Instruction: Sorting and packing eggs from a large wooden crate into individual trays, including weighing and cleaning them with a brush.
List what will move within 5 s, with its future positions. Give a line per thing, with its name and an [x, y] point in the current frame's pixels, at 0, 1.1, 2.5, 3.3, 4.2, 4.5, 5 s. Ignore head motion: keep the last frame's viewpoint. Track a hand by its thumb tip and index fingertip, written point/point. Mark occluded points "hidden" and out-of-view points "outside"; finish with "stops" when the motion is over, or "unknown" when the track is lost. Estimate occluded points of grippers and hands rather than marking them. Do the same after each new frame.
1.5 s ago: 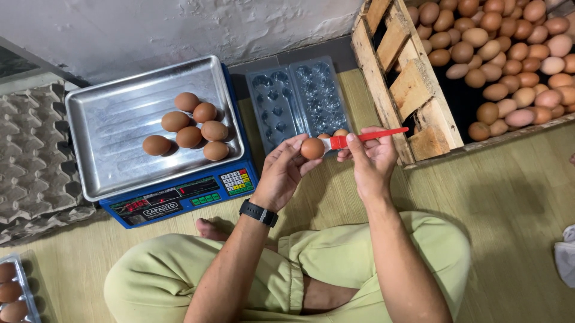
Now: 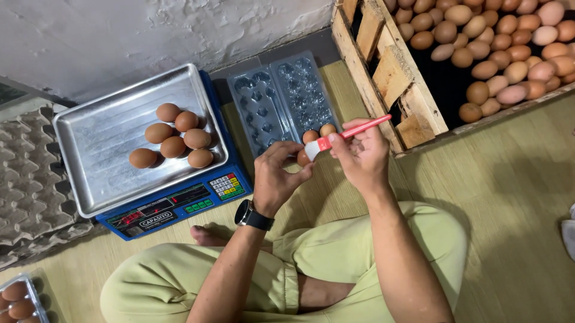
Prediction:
red brush with white bristles: [346, 135] [427, 119] [392, 127] [374, 130] [329, 137] [333, 136] [333, 136]
brown egg: [304, 158] [322, 116] [316, 118] stops
brown egg: [143, 158] [143, 158] [142, 162] [115, 152] [292, 149] [291, 146] [287, 141]
left hand: [315, 165]/[302, 147] [329, 120]/[320, 110] [148, 173]/[137, 147] [126, 162]/[108, 146] [301, 163]/[285, 142] [298, 159]/[281, 139] [291, 153]/[277, 130]
right hand: [333, 138]/[346, 127] [414, 114]/[429, 110] [385, 120]/[401, 120] [358, 126]/[371, 126] [320, 133]/[335, 127] stops

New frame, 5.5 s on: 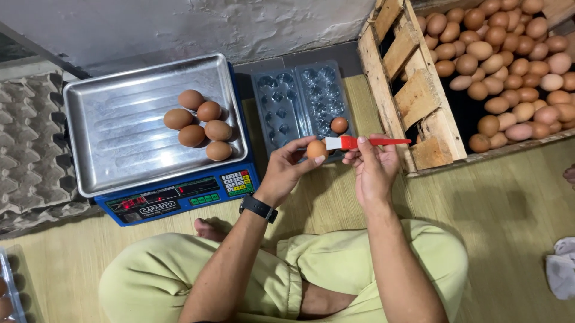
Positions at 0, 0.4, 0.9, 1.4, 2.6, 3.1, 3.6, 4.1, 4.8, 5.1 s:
brown egg: [316, 150] [315, 153] [310, 143] [309, 149] [306, 140] [320, 153] [314, 145] [307, 139] [317, 148] [314, 143]
left hand: [324, 160]/[315, 135] [328, 163]/[316, 138] [318, 154]/[306, 129] [321, 160]/[308, 136] [312, 149]/[301, 127] [328, 165]/[318, 140] [320, 155]/[309, 133] [312, 148]/[303, 125] [324, 160]/[315, 138] [313, 149]/[304, 124]
right hand: [362, 137]/[372, 135] [348, 141]/[362, 136] [350, 139]/[363, 136] [364, 136]/[375, 132] [360, 136]/[371, 133] [352, 139]/[365, 134] [352, 138]/[365, 134] [367, 135]/[379, 130] [354, 138]/[367, 133] [352, 138]/[366, 134]

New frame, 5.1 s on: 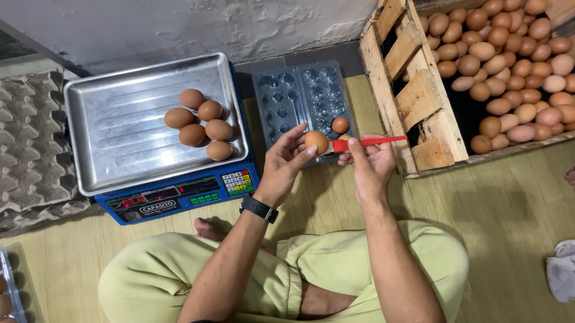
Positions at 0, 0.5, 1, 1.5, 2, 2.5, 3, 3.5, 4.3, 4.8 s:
red brush with white bristles: [365, 143] [365, 142] [363, 142] [347, 148] [366, 142] [358, 147] [390, 139] [422, 143] [428, 143] [416, 142]
brown egg: [315, 143] [321, 155] [312, 143] [311, 142] [313, 149] [312, 155] [313, 147] [330, 131] [326, 129] [323, 129]
left hand: [314, 149]/[305, 124] [333, 170]/[321, 142] [319, 152]/[307, 130] [320, 153]/[307, 127] [323, 161]/[297, 125] [322, 168]/[308, 132] [322, 159]/[307, 135] [338, 140]/[328, 120] [332, 137]/[323, 125] [344, 140]/[333, 128]
right hand: [354, 138]/[367, 134] [359, 136]/[370, 133] [352, 138]/[363, 134] [339, 143]/[344, 144] [361, 137]/[371, 134] [347, 148]/[361, 139] [380, 136]/[393, 133] [412, 138]/[424, 136] [423, 137]/[432, 135] [409, 136]/[419, 134]

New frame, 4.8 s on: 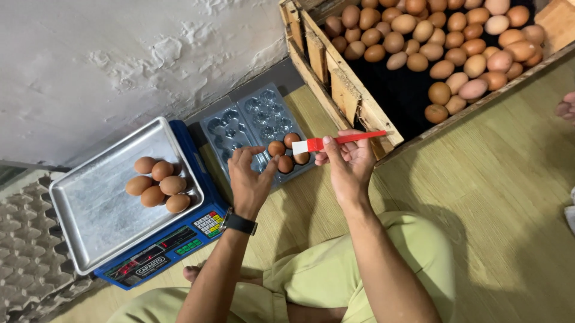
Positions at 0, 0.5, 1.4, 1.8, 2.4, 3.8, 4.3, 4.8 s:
red brush with white bristles: [338, 141] [312, 151] [305, 156] [306, 155] [300, 162] [294, 171] [305, 161] [292, 168]
brown egg: [152, 196] [152, 196] [153, 194] [151, 196] [219, 185] [251, 181] [253, 182] [258, 182]
left hand: [276, 159]/[264, 150] [118, 205]/[104, 201] [157, 196]/[131, 200] [153, 196]/[132, 202] [202, 194]/[205, 182] [248, 195]/[239, 172] [255, 193]/[248, 172] [261, 194]/[251, 171]
right hand: [327, 138]/[340, 132] [302, 151]/[314, 142] [296, 154]/[309, 146] [296, 153]/[309, 144] [294, 159]/[306, 152] [282, 170]/[295, 162] [300, 157]/[309, 153] [282, 166]/[295, 158]

